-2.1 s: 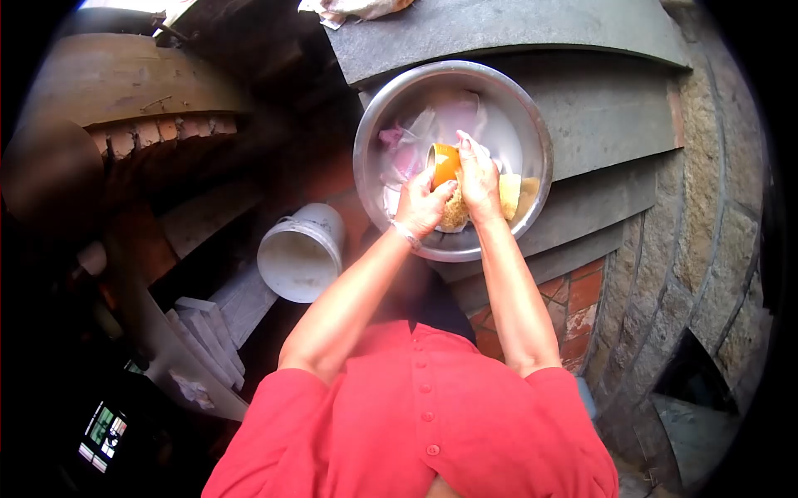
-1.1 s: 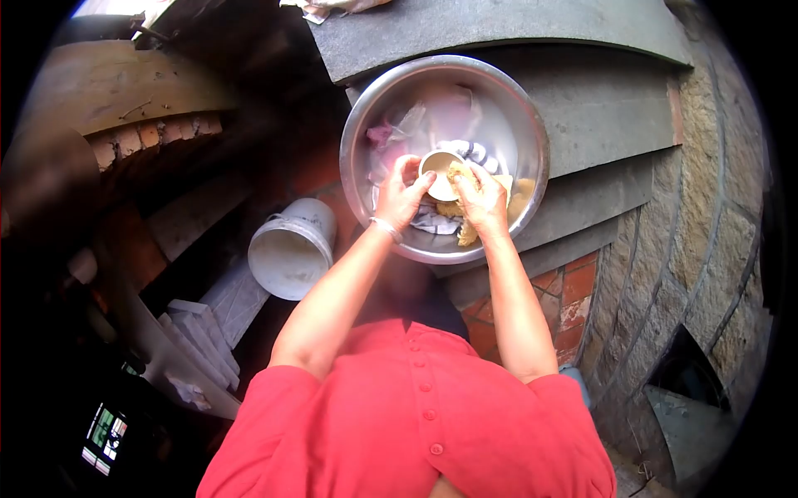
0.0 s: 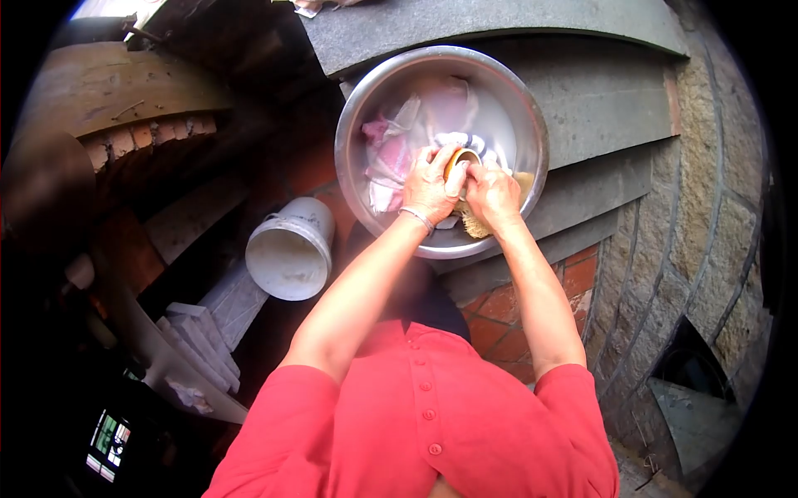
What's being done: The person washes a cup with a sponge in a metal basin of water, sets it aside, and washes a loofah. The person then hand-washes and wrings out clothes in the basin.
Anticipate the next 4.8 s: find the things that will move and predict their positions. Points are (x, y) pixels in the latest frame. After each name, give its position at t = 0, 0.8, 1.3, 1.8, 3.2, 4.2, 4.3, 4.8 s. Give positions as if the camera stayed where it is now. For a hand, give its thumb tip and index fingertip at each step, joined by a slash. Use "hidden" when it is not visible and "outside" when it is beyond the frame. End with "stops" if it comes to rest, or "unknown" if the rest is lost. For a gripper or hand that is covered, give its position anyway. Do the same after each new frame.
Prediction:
orange ceramic cup: (461, 167) (443, 130) (437, 119) (432, 116) (431, 110) (423, 127) (425, 128) (429, 130)
tan loofah scrubber: (474, 214) (467, 184) (453, 178) (450, 171) stops
left hand: (464, 166)/(457, 147) (448, 127)/(443, 112) (445, 119)/(438, 105) (441, 114)/(434, 104) (440, 104)/(434, 97) (412, 99)/(408, 103) (414, 104)/(413, 104) (423, 115)/(422, 110)
right hand: (470, 176)/(469, 170) (462, 139)/(461, 132) (448, 127)/(446, 124) (439, 124)/(439, 123) (441, 126)/(446, 137) (451, 132)/(453, 134) (449, 136)/(453, 139) (447, 128)/(451, 130)

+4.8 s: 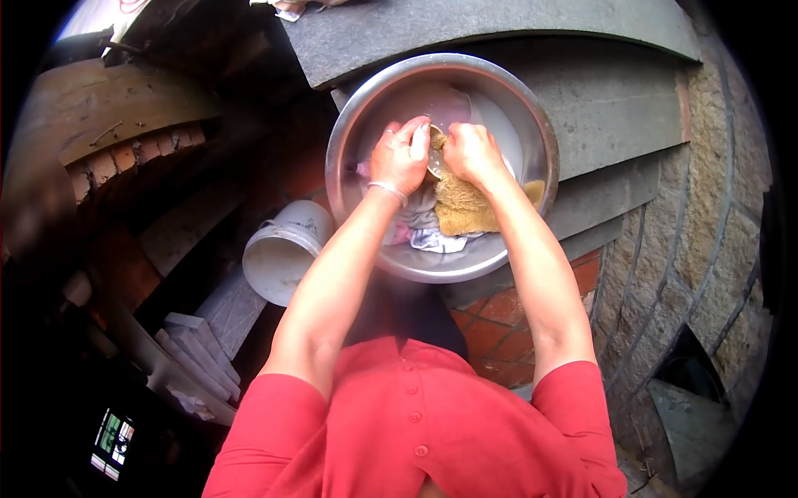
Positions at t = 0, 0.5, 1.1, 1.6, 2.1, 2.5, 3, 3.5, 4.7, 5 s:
orange ceramic cup: (429, 144) (425, 143) (433, 142) (435, 158) (424, 152) (428, 143) (428, 142) (428, 150) (433, 152) (419, 162)
tan loofah scrubber: (458, 186) (456, 185) (448, 194) (467, 207) (460, 203) (451, 188) (444, 181) (430, 186) (446, 157) (438, 153)
left hand: (423, 128)/(422, 121) (422, 140)/(415, 118) (431, 148)/(430, 130) (436, 151)/(437, 135) (402, 133)/(409, 124) (405, 125)/(402, 121) (422, 165)/(424, 155) (426, 168)/(431, 161) (434, 160)/(437, 161) (425, 160)/(429, 162)
right hand: (449, 140)/(454, 142) (452, 142)/(454, 140) (427, 155)/(419, 150) (458, 164)/(459, 164) (458, 162)/(459, 164) (456, 140)/(457, 138) (459, 149)/(459, 133) (442, 158)/(443, 137) (453, 126)/(447, 122) (424, 159)/(444, 137)

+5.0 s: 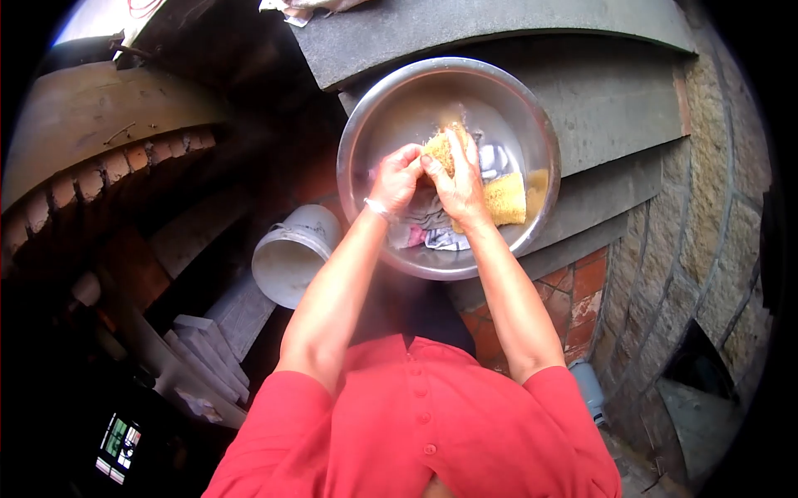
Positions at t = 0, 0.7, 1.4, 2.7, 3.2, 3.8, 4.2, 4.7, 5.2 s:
orange ceramic cup: (425, 159) (425, 162) (419, 166) (438, 175) (431, 165) (426, 162) (425, 159) (418, 162) (418, 158)
tan loofah scrubber: (443, 151) (461, 134) (441, 140) (437, 135) (457, 156) (452, 158) (440, 145) (431, 155) (431, 151)
left hand: (430, 158)/(434, 159) (397, 150)/(416, 144) (394, 156)/(415, 150) (402, 138)/(429, 140) (414, 132)/(422, 138) (429, 160)/(420, 140) (425, 163)/(423, 146) (427, 160)/(418, 149) (426, 157)/(418, 147)
right hand: (430, 157)/(448, 136) (448, 157)/(457, 138) (434, 140)/(433, 130) (445, 163)/(446, 153) (454, 169)/(455, 147) (453, 169)/(454, 158) (437, 155)/(442, 151) (429, 153)/(439, 151) (427, 149)/(439, 150)

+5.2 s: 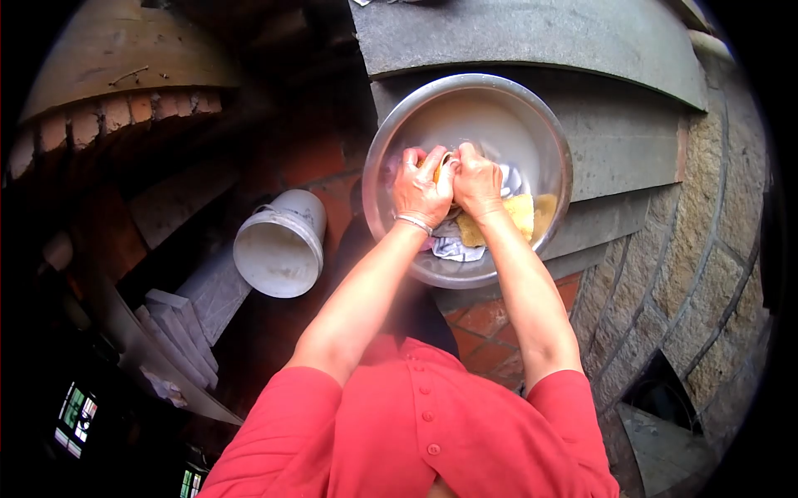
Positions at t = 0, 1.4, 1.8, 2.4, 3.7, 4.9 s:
orange ceramic cup: (445, 164) (464, 147) (441, 166) (484, 208) (387, 308) (180, 402)
tan loofah scrubber: (454, 159) hidden (490, 167) stops
pink and white cloth: (393, 171) (406, 173) (413, 181) (434, 185) (394, 216) (394, 216)
left hand: (453, 165)/(446, 153) (454, 191)/(430, 168) (433, 214)/(442, 195) (480, 221)/(486, 217) (373, 343)/(360, 276) (195, 415)/(189, 419)
right hand: (452, 157)/(462, 159) (475, 168)/(493, 122) (447, 177)/(451, 148) (503, 197)/(491, 193) (409, 270)/(402, 252) (197, 400)/(187, 394)

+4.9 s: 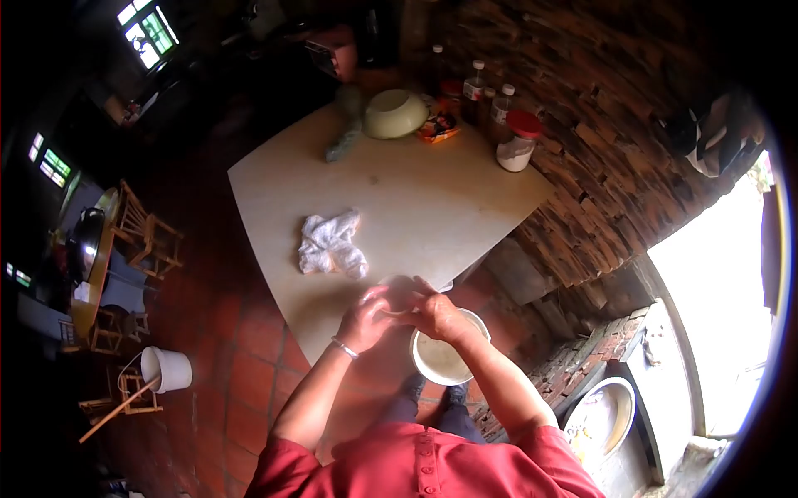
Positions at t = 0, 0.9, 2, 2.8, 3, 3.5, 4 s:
orange ceramic cup: (400, 296) (395, 252) (379, 255) (393, 253) stops
white plastic bucket: (449, 349) (449, 347) (443, 366) (480, 376) (526, 370) (601, 365) (580, 358)
left hand: (393, 320)/(386, 310) (398, 275)/(393, 266) (384, 271)/(373, 251) (401, 268)/(389, 256) (400, 270)/(388, 257) (399, 274)/(393, 257) (394, 282)/(391, 260)
right hand: (403, 320)/(410, 306) (479, 366)/(485, 360) (479, 379)/(480, 372) (514, 408)/(518, 398) (545, 414)/(547, 406) (588, 428)/(591, 422) (575, 419)/(572, 412)

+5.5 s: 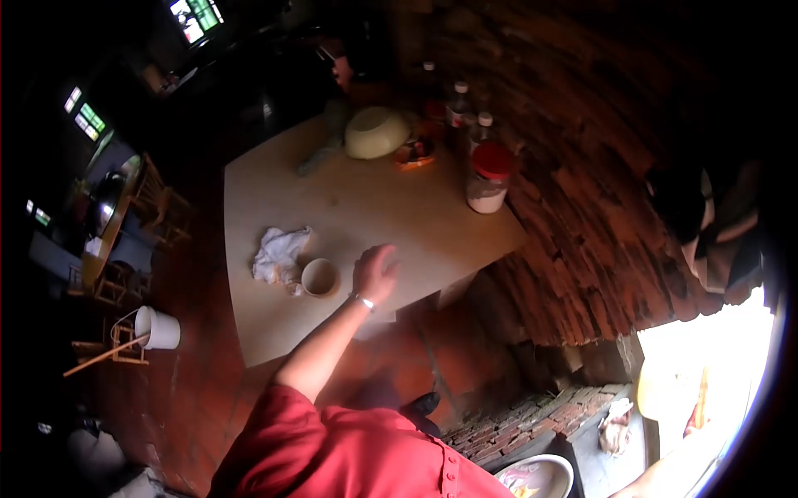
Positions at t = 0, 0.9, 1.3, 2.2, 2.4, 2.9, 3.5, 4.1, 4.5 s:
pale green enamel bowl: (377, 132) (376, 127) (372, 116) (435, 225) (435, 262) (484, 310) (574, 433) (665, 411) (700, 326)
orange wet wipes pack: (415, 149) (415, 149) (415, 149) (415, 149) (415, 149) (412, 143) (388, 185) (397, 224) (429, 251)
left hand: (395, 263)/(388, 249) (359, 148)/(364, 152) (353, 133)/(355, 137) (387, 209)/(391, 214) (395, 166)/(391, 170) (408, 143)/(406, 148) (374, 177)/(379, 181) (371, 219)/(370, 202) (389, 253)/(397, 230)
right hand: (669, 388)/(665, 387) (540, 404)/(538, 404) (472, 335)/(474, 331) (456, 269)/(458, 253) (473, 293)/(471, 293) (500, 352)/(504, 353) (563, 484)/(567, 482) (641, 458)/(640, 462) (693, 357)/(688, 352)

